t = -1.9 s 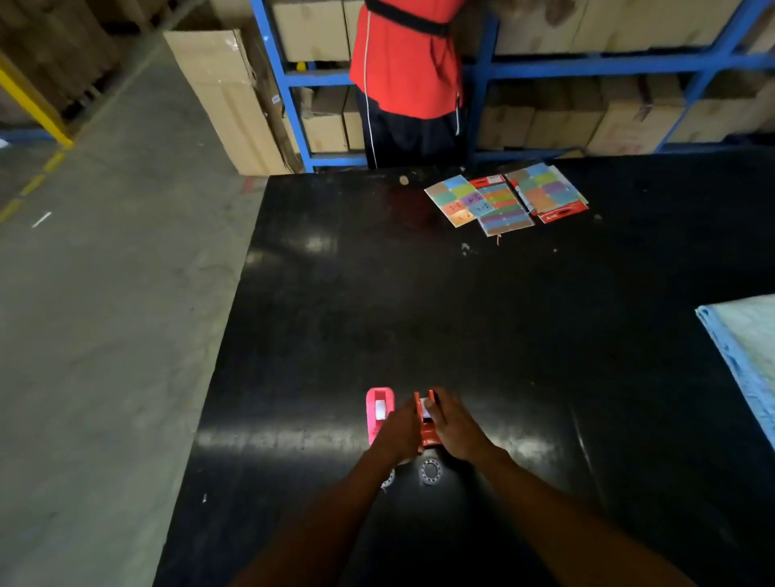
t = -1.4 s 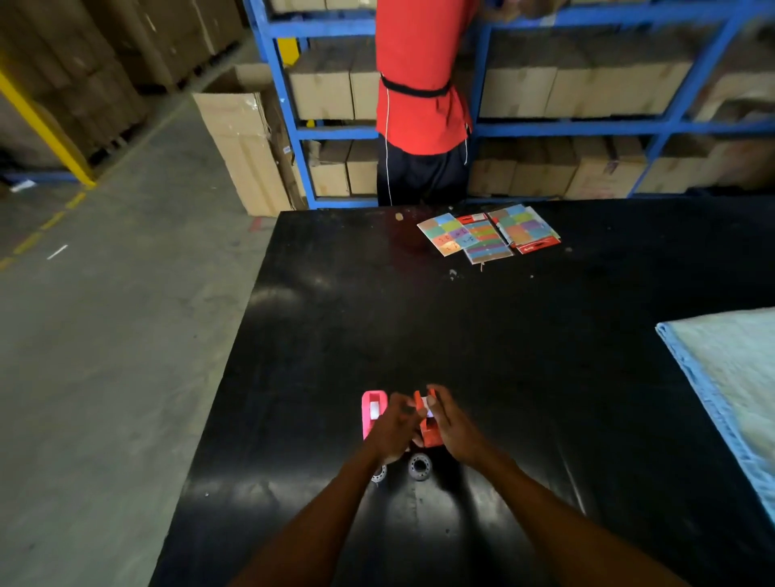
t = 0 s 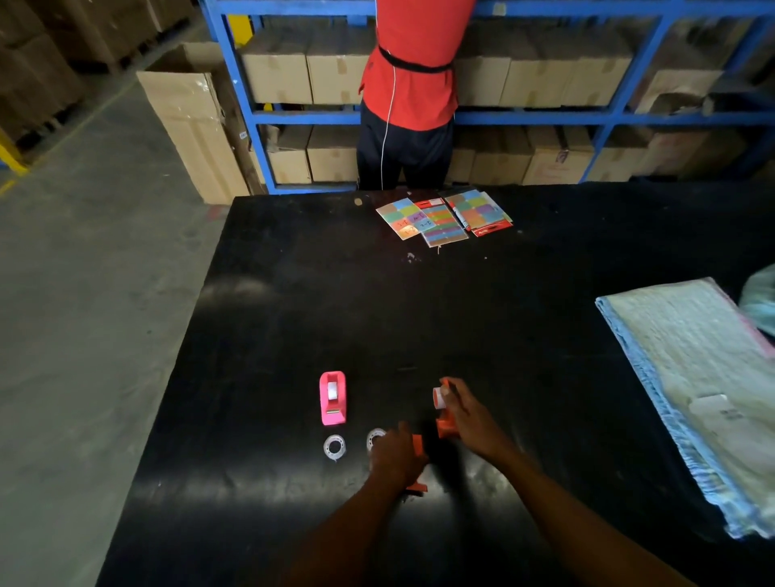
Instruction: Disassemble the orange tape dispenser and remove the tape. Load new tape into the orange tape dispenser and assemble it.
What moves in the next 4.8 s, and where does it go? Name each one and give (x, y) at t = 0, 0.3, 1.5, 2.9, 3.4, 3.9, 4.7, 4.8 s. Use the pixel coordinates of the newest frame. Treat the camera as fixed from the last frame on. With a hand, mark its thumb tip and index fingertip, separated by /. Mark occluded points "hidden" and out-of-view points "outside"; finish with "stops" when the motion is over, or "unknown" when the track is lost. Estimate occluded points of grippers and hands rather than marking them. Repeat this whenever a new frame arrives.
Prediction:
orange tape dispenser body: (446, 413) (445, 412) (432, 411) (434, 430) (423, 451) (413, 445) (414, 411) (416, 405)
orange dispenser side cover: (418, 462) (420, 456) (377, 397) stops
small tape roll: (438, 398) (437, 398) (427, 401) (421, 425) hidden hidden hidden hidden
small tape roll: (377, 441) (377, 441) (377, 441) (377, 441) (391, 446) (398, 441) (409, 401) (413, 398)
left hand: (428, 450)/(407, 429) (424, 439)/(407, 428) (411, 389)/(416, 394) (390, 444)/(371, 431) (400, 446)/(390, 457) (398, 442)/(402, 449) (381, 397)/(379, 404) (383, 395)/(372, 392)
right hand: (444, 387)/(439, 378) (442, 388)/(437, 380) (433, 390)/(425, 385) (436, 412)/(431, 406) (421, 436)/(416, 423) (408, 425)/(406, 409) (412, 397)/(407, 383) (417, 391)/(410, 379)

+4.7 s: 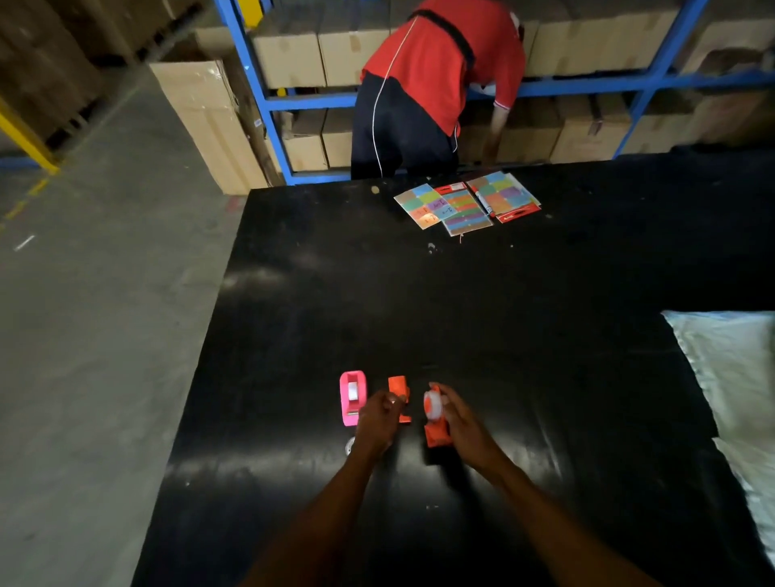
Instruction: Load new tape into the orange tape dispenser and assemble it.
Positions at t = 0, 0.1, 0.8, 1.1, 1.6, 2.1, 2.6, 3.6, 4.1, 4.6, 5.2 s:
orange tape dispenser body: (437, 418) (439, 413) (444, 399) (439, 398) (422, 408) (415, 414) (414, 413) (412, 407) (401, 402) (398, 387) (394, 384)
orange dispenser side cover: (400, 398) (399, 399) (426, 393) (422, 393) (410, 399) (405, 404) (404, 402) (403, 398) (395, 400) (393, 389) (391, 384)
small tape roll: (432, 405) (436, 401) (441, 385) (437, 383) (417, 393) (413, 399) (412, 398) (408, 394) (399, 390) (396, 376) (394, 371)
left hand: (403, 400)/(401, 408) (404, 396)/(393, 393) (424, 386)/(418, 374) (424, 392)/(420, 377) (419, 403)/(413, 383) (404, 404)/(410, 396) (409, 403)/(413, 396) (404, 398)/(411, 385) (395, 393)/(394, 379) (393, 379)/(392, 368) (387, 377)/(381, 355)
right hand: (435, 402)/(429, 386) (440, 395)/(433, 381) (447, 373)/(440, 365) (437, 377)/(433, 363) (424, 386)/(417, 370) (418, 390)/(410, 380) (421, 389)/(408, 382) (416, 386)/(411, 370) (411, 383)/(408, 368) (407, 391)/(409, 394) (396, 389)/(403, 394)

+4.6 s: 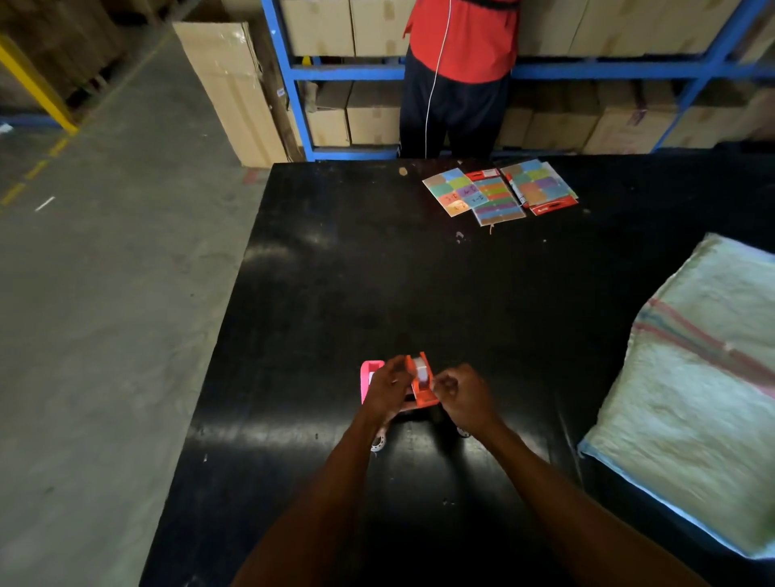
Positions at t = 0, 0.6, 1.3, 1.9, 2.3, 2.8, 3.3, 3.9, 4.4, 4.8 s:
orange tape dispenser body: (423, 382) (420, 380) (426, 402) (426, 403) (414, 394) (413, 390) (418, 389) (429, 392) (421, 392) (419, 383)
orange dispenser side cover: (414, 382) (414, 381) (417, 401) (416, 402) (403, 394) (403, 391) (409, 390) (419, 392) (414, 390) (413, 382)
small tape roll: (421, 370) (421, 367) (426, 387) (426, 388) (413, 381) (411, 379) (416, 376) (428, 380) (421, 383) (419, 375)
left hand: (418, 373)/(417, 362) (415, 372)/(409, 349) (420, 387)/(420, 365) (427, 390)/(420, 362) (407, 381)/(406, 361) (405, 379)/(403, 358) (411, 377)/(408, 355) (419, 388)/(405, 358) (410, 390)/(415, 387) (408, 383)/(411, 375)
right hand: (432, 386)/(434, 390) (422, 384)/(428, 391) (426, 396)/(420, 364) (427, 381)/(423, 374) (429, 396)/(426, 396) (429, 427)/(427, 428) (433, 423)/(431, 420) (453, 385)/(447, 371) (434, 392)/(418, 393) (429, 387)/(418, 376)

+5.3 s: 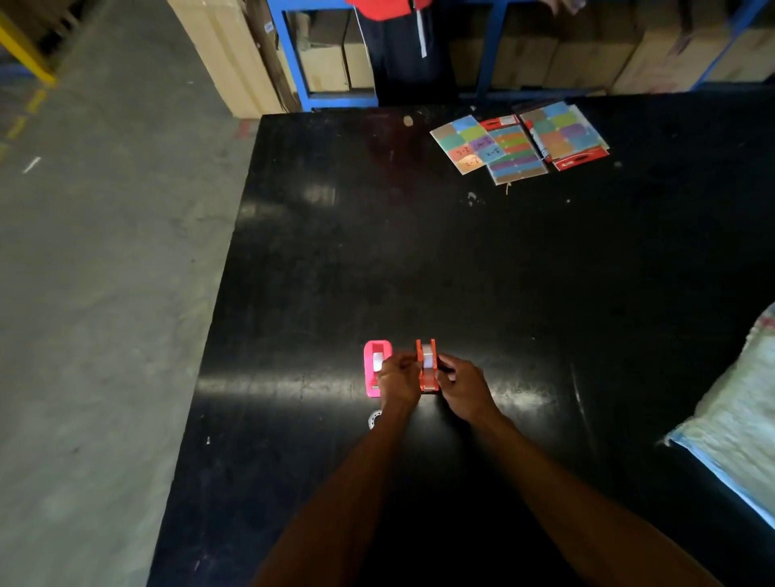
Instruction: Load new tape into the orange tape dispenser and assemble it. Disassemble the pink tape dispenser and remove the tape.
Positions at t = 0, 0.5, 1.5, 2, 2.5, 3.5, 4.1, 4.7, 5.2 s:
small tape roll: (378, 362) (378, 362) (379, 361) (380, 358) (380, 356) (376, 383) (371, 384) (374, 382) (397, 398)
clear plastic tape spindle: hidden hidden hidden hidden hidden (365, 390) (356, 391) (350, 382) (356, 376)
left hand: (414, 367)/(419, 359) (399, 361)/(408, 359) (363, 397)/(354, 336) (374, 395)/(370, 337) (372, 367)/(375, 333) (368, 398)/(366, 389) (353, 396)/(357, 392) (350, 385)/(351, 381) (355, 380)/(354, 376)
right hand: (436, 372)/(429, 357) (460, 367)/(455, 352) (376, 369)/(376, 349) (374, 370)/(376, 353) (376, 366)/(373, 351) (381, 397)/(378, 392) (364, 405)/(366, 382) (364, 404)/(365, 381) (393, 411)/(392, 405)

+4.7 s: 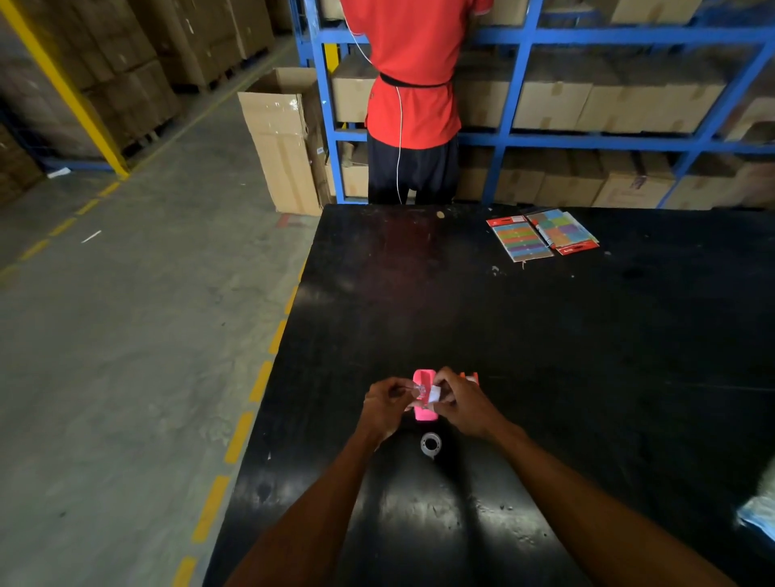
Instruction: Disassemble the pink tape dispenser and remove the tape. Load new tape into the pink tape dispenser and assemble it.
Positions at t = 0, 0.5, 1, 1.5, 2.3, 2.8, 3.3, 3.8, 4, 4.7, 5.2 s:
small tape roll: (435, 395) (448, 419) (458, 441) stops
small tape roll: (431, 444) (431, 444) (431, 444) (428, 445) (431, 405) (426, 408) (423, 411) (434, 386) stops
clear plastic tape spindle: (417, 391) (418, 390) (415, 392) (407, 395) (420, 407) (418, 409) (416, 412) (433, 385) (427, 380) hidden hidden
left hand: (417, 393)/(417, 390) (417, 394)/(416, 391) (416, 397)/(415, 393) (406, 400)/(408, 397) (420, 404)/(423, 405) (418, 416)/(420, 409) (419, 415)/(422, 411) (405, 400)/(409, 400) (411, 394)/(412, 386) (421, 397)/(420, 369) (420, 397)/(418, 372)
right hand: (430, 409)/(432, 387) (449, 425)/(447, 421) (459, 440)/(456, 432) (408, 464)/(426, 425) (427, 419)/(428, 397) (424, 422)/(423, 402) (420, 425)/(419, 404) (435, 397)/(433, 380) (430, 387)/(427, 369) (427, 386)/(429, 381) (426, 393)/(427, 380)

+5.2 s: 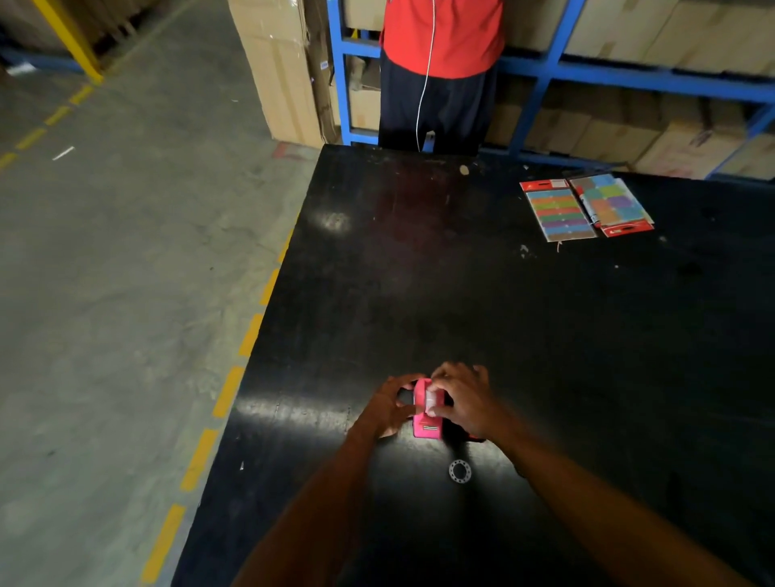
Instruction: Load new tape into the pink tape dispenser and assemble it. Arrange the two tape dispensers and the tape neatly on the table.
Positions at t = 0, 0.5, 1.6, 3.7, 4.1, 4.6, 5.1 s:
small tape roll: (530, 468) (530, 468) (530, 468) hidden (489, 510) (399, 429) (387, 406)
small tape roll: (460, 471) (460, 471) (460, 471) hidden (430, 477) (367, 413) (371, 405)
left hand: (421, 413)/(421, 380) (419, 413)/(421, 380) (418, 417)/(420, 384) (458, 495)/(462, 470) (433, 488)/(438, 462) (369, 418)/(368, 403) (359, 417)/(369, 392)
right hand: (428, 413)/(430, 394) (427, 412)/(430, 394) (431, 431)/(433, 435) (527, 498)/(528, 495) (481, 521)/(476, 496) (404, 434)/(400, 424) (395, 432)/(394, 416)

